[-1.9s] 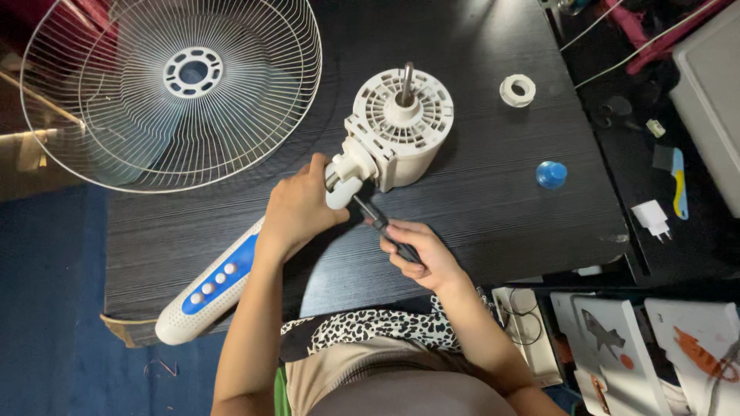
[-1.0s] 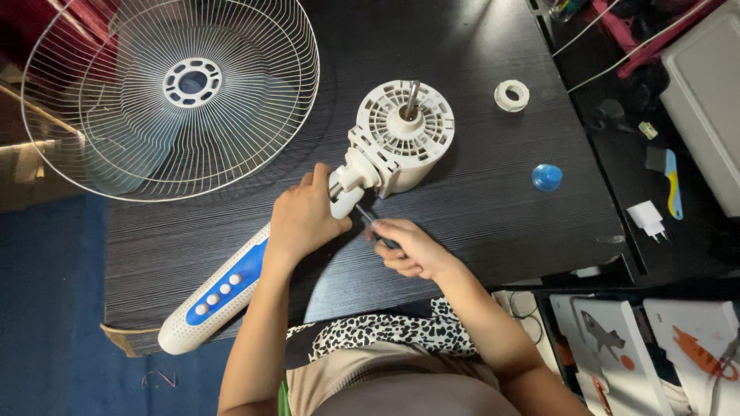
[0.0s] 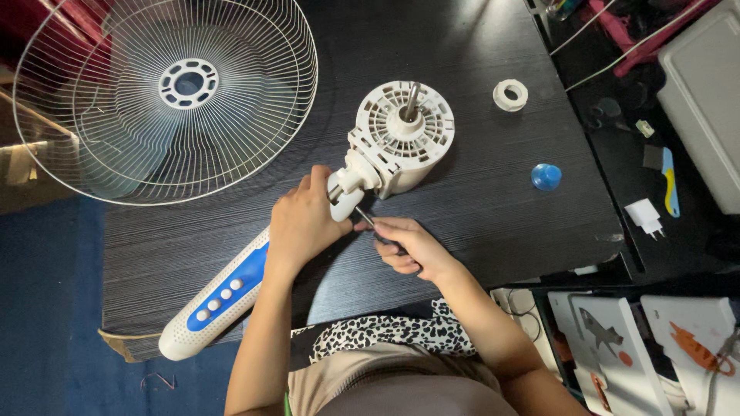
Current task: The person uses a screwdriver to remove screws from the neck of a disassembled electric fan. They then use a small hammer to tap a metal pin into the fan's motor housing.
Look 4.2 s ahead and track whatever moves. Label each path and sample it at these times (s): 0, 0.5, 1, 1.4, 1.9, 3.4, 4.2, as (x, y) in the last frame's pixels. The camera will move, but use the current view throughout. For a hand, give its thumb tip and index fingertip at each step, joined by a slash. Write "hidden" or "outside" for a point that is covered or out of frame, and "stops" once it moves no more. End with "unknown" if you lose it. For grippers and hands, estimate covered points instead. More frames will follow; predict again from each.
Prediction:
left hand: (347, 217)/(326, 173) (354, 218)/(329, 176) (353, 220)/(330, 177) (353, 220)/(329, 178) (353, 221)/(329, 178) (380, 237)/(392, 234) (387, 246)/(386, 221)
right hand: (379, 225)/(358, 230) (369, 235)/(370, 218) (391, 232)/(368, 229) (385, 235)/(369, 247) (387, 236)/(372, 224) (407, 263)/(396, 248) (397, 272)/(407, 236)

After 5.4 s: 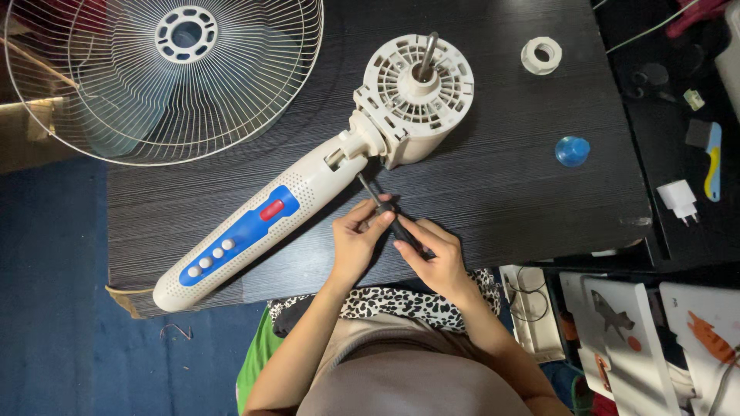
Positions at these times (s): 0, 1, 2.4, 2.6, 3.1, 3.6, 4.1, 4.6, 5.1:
black-handled screwdriver: (390, 214) (385, 213) (384, 209) (380, 209) (383, 207) (381, 203) (379, 202) (383, 211) (388, 210)
left hand: (390, 216)/(389, 198) (376, 207)/(385, 197) (331, 175)/(332, 138) (331, 176)/(331, 140) stops
right hand: (397, 243)/(400, 215) (400, 244)/(389, 214) (406, 222)/(387, 211) (397, 228)/(382, 212) (391, 214)/(381, 196) (384, 219)/(375, 195) (378, 212)/(374, 191) (383, 196)/(363, 193) (394, 210)/(378, 193)

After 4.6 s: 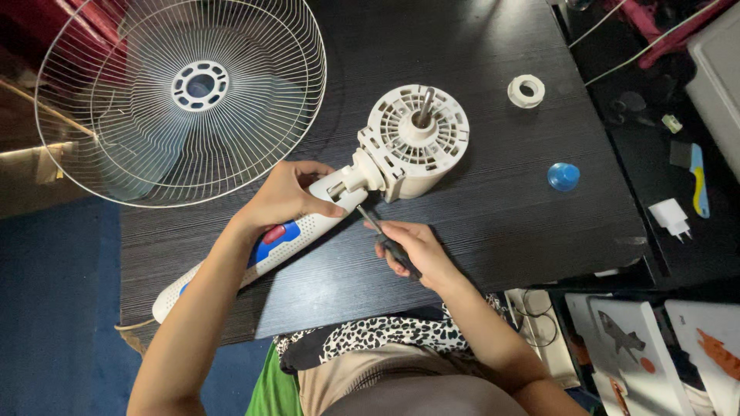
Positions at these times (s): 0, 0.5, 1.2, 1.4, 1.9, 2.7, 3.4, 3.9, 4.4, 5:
left hand: (337, 214)/(337, 182) (339, 214)/(339, 181) (339, 218)/(341, 178) (340, 216)/(343, 179) (343, 218)/(341, 181) (344, 218)/(343, 179) (341, 203)/(341, 176) (367, 239)/(351, 241) (382, 249)/(380, 245) (375, 250)/(388, 244)
right hand: (387, 227)/(367, 225) (398, 240)/(382, 224) (385, 250)/(386, 224) (381, 249)/(388, 222) (400, 241)/(390, 233) (382, 251)/(389, 232) (386, 250)/(384, 238) (390, 250)/(395, 231) (387, 278)/(394, 242) (401, 292)/(387, 280)

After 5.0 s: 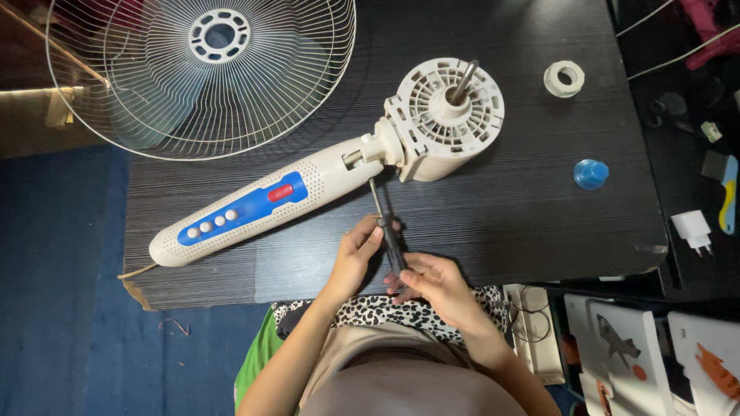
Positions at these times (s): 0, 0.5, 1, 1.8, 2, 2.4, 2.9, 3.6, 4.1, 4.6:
right hand: (404, 273)/(391, 260) (405, 267)/(396, 247) (385, 274)/(395, 248) (397, 271)/(396, 241) (389, 275)/(398, 236) (398, 268)/(394, 238) (406, 260)/(408, 226) (402, 265)/(405, 224) (404, 264)/(409, 221) (387, 277)/(410, 224)

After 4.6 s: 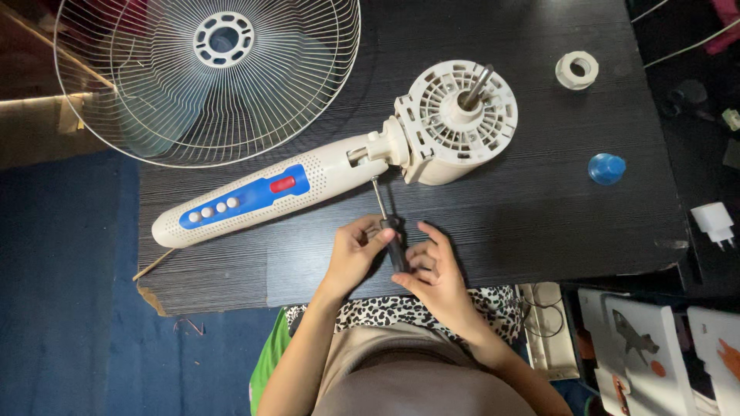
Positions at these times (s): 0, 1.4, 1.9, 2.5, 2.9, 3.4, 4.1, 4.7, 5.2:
white fan body with motor and blue control panel: (353, 161) (353, 161) (353, 161) (352, 163) (359, 173) (361, 180) (363, 179) (362, 181) (363, 185)
black-handled screwdriver: (390, 228) (392, 226) (393, 227) (396, 227) (410, 224) stops
left hand: (392, 232)/(395, 225) (394, 233)/(402, 221) (394, 232)/(402, 222) (358, 175)/(342, 136) (374, 199)/(352, 157) (372, 182)/(361, 166) (374, 182)/(362, 167) (375, 185)/(363, 164) (362, 164)/(361, 164)
right hand: (396, 279)/(418, 225) (415, 265)/(424, 222) (402, 273)/(424, 222) (398, 276)/(417, 229) (430, 252)/(417, 230) (420, 255)/(415, 233) (417, 242)/(408, 220) (416, 240)/(410, 221) (407, 239)/(416, 221)

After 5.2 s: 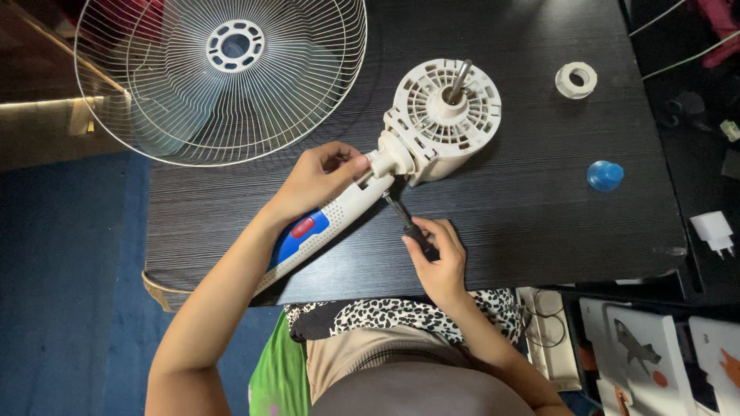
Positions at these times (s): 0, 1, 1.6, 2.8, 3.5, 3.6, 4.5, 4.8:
white fan body with motor and blue control panel: (363, 183) (349, 170) stops
black-handled screwdriver: (410, 228) (402, 228) (392, 230) (392, 236) (391, 238) (392, 237) (399, 237) (407, 237)
left hand: (363, 162)/(363, 163) (412, 228)/(403, 238) (389, 214)/(402, 224) (397, 228)/(398, 242) (399, 233)/(379, 240) (396, 235)/(389, 239) (372, 188)/(382, 187) (376, 192)/(389, 188)
right hand: (406, 238)/(415, 220) (402, 245)/(415, 229) (410, 268)/(391, 251) (413, 267)/(403, 237) (387, 285)/(401, 247) (391, 287)/(402, 246) (398, 284)/(411, 244) (411, 283)/(416, 246)

